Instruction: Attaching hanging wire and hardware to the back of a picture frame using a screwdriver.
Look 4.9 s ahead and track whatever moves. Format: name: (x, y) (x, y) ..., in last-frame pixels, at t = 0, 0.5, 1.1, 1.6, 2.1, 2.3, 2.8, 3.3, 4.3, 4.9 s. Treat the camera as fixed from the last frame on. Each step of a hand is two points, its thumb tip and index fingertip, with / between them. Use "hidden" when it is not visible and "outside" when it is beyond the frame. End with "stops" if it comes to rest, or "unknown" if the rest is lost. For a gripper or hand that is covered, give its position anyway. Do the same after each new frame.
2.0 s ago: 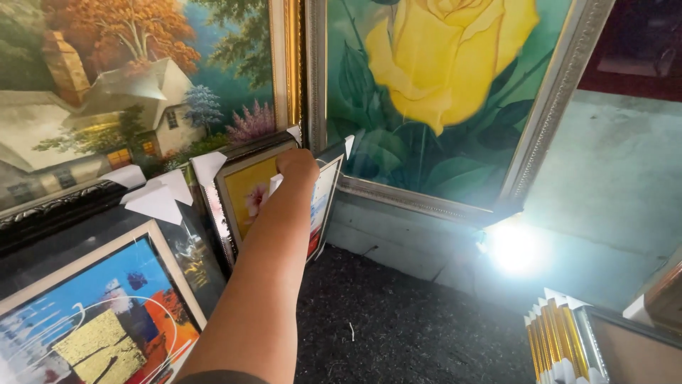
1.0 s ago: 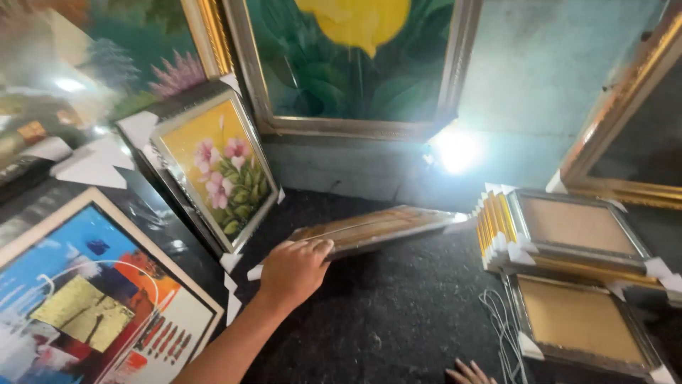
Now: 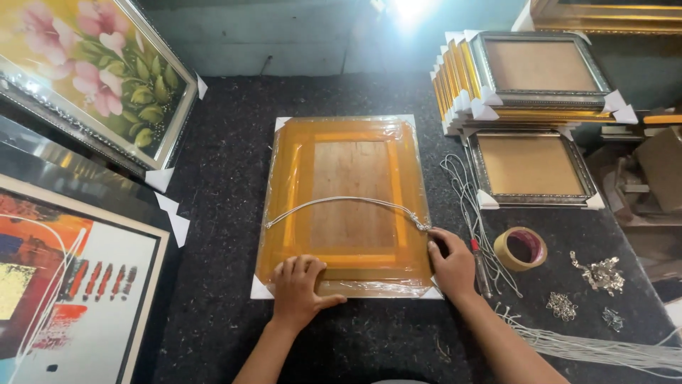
short white hanging cord: (345, 198) (341, 206) (340, 206) (343, 204) (342, 205) (341, 204) (340, 206) (341, 210) (344, 226) (345, 226)
left hand: (346, 296)/(322, 270) (372, 260)/(356, 240) (408, 237)/(409, 232) (406, 235)/(406, 232) (406, 235)/(406, 233) (406, 234)/(407, 232) (410, 237)/(409, 230) (405, 235)/(407, 228) (409, 229)/(410, 228) (409, 230)/(409, 230)
right hand: (432, 243)/(430, 232) (418, 237)/(420, 233) (418, 237)/(418, 234) (417, 237)/(417, 234) (417, 238)/(417, 232) (416, 237)/(417, 232) (418, 235)/(418, 231) (419, 235)/(418, 230) (425, 236)/(426, 225) (429, 236)/(432, 230)

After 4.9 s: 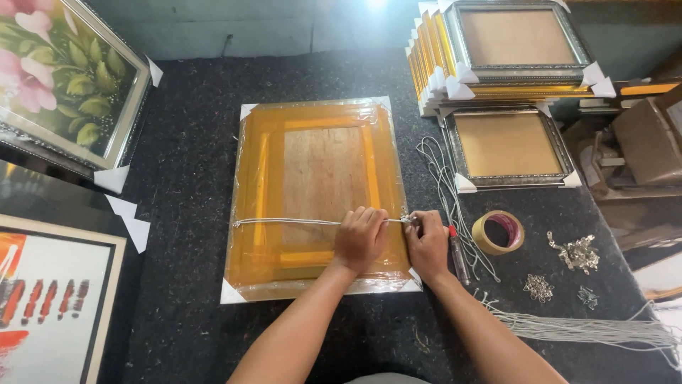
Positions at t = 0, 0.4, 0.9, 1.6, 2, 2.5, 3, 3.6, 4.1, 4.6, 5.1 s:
left hand: (386, 223)/(385, 223) (389, 224)/(385, 227) (391, 224)/(386, 226) (387, 221)/(383, 223) (393, 230)/(381, 238) (399, 224)/(398, 220) (405, 219)/(399, 218) (398, 217)/(398, 210) (405, 220)/(401, 219) (398, 216)/(399, 214) (397, 202)/(394, 199)
right hand: (408, 227)/(410, 220) (406, 229)/(411, 225) (407, 229)/(411, 223) (414, 230)/(414, 227) (422, 225)/(438, 217) (407, 225)/(420, 208) (406, 228)/(416, 213) (407, 228)/(412, 214) (420, 232)/(416, 215) (419, 232)/(415, 216) (413, 229)/(412, 215)

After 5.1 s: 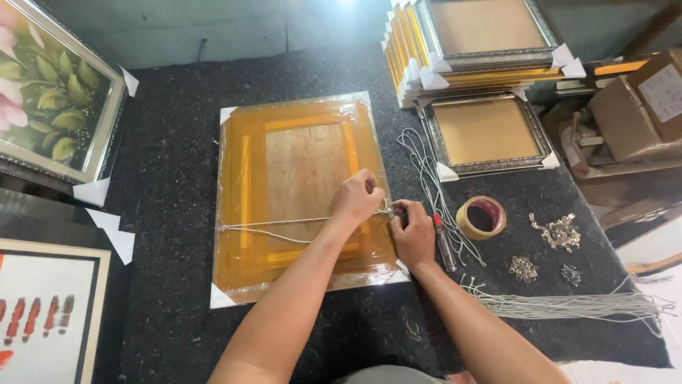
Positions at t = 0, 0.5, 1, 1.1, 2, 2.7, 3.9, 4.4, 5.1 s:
short white hanging cord: (308, 224) (309, 223) (310, 216) (311, 209) (324, 225) (300, 191) (309, 229) (299, 234) (275, 223)
left hand: (377, 193)/(374, 191) (387, 211)/(382, 209) (382, 209)/(379, 199) (381, 203)/(377, 194) (378, 222)/(375, 213) (356, 153)/(355, 154) (209, 240)/(206, 230) (202, 238)/(205, 232) (205, 238)/(206, 223)
right hand: (395, 220)/(394, 205) (388, 217)/(390, 205) (387, 217)/(391, 207) (387, 217)/(390, 206) (426, 182)/(426, 206) (372, 220)/(380, 197) (228, 220)/(215, 211) (220, 235)/(212, 221) (226, 196)/(233, 189)

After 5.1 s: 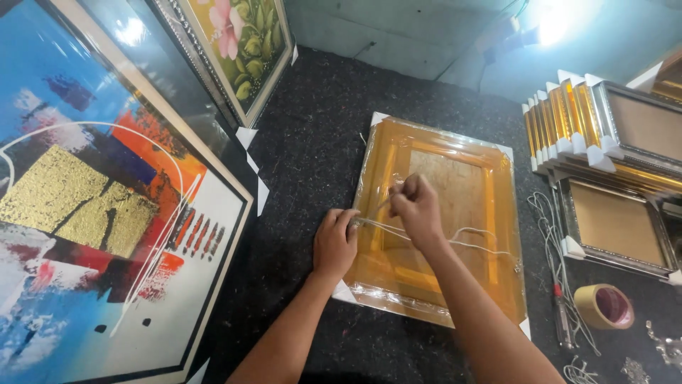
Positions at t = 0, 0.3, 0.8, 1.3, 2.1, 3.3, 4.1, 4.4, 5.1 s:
short white hanging cord: (437, 239) (393, 194) (536, 135) (540, 232) (601, 298) hidden hidden hidden hidden
left hand: (352, 225)/(358, 212) (391, 219)/(391, 209) (402, 171)/(407, 181) (480, 181)/(477, 187) (579, 260)/(588, 234) outside/(614, 383) outside/(637, 381) outside outside
right hand: (397, 196)/(410, 193) (450, 146)/(465, 149) outside (634, 308)/(639, 310) (627, 367)/(627, 351) outside outside outside outside

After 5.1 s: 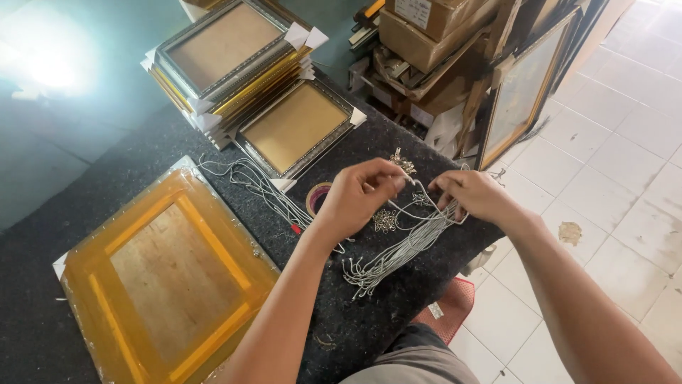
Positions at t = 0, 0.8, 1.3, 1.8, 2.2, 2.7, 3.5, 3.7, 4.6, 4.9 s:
long white hanging cord: (426, 201) (436, 176) (281, 124) (172, 309) (183, 317) (166, 324) (177, 321) stops
left hand: (404, 184)/(406, 179) (428, 173)/(433, 167) (142, 120)/(129, 144) outside/(59, 377) outside outside outside outside outside outside
right hand: (436, 184)/(429, 190) (430, 145)/(427, 133) (400, 141)/(395, 161) (267, 240)/(272, 240) (255, 245)/(268, 248) (259, 235)/(267, 246) (255, 245)/(268, 251) (253, 244)/(267, 247) (261, 247)/(269, 245) (265, 243)/(271, 244)

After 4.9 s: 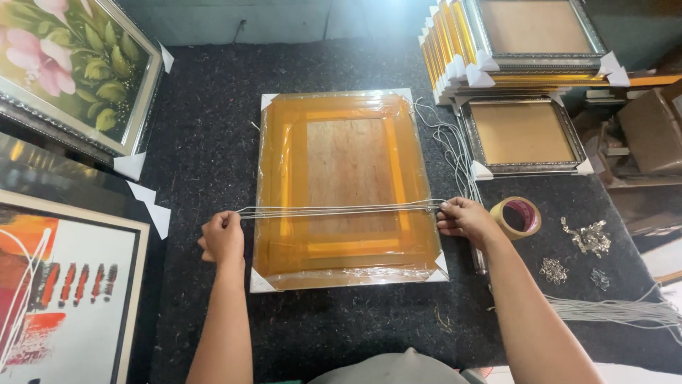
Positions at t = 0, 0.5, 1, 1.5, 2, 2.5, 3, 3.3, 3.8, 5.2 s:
long white hanging cord: (339, 209) (341, 209) (347, 209) (342, 207) (343, 208) (340, 207) (364, 199) (433, 173) (490, 195) hidden
left hand: (233, 216)/(236, 217) (240, 217)/(238, 221) (239, 217)/(238, 224) (237, 217)/(236, 224) (237, 215)/(235, 220) (236, 215)/(236, 219) (250, 198)/(247, 198) (334, 110)/(328, 110) (455, 128)/(437, 105) (625, 285)/(618, 280)
right hand: (441, 204)/(439, 208) (441, 204)/(439, 208) (459, 195)/(443, 202) (443, 201)/(441, 203) (449, 204)/(443, 201) (443, 196)/(443, 197) (485, 197)/(486, 198) (546, 219)/(547, 220) (547, 282)/(539, 260) (633, 283)/(630, 275)

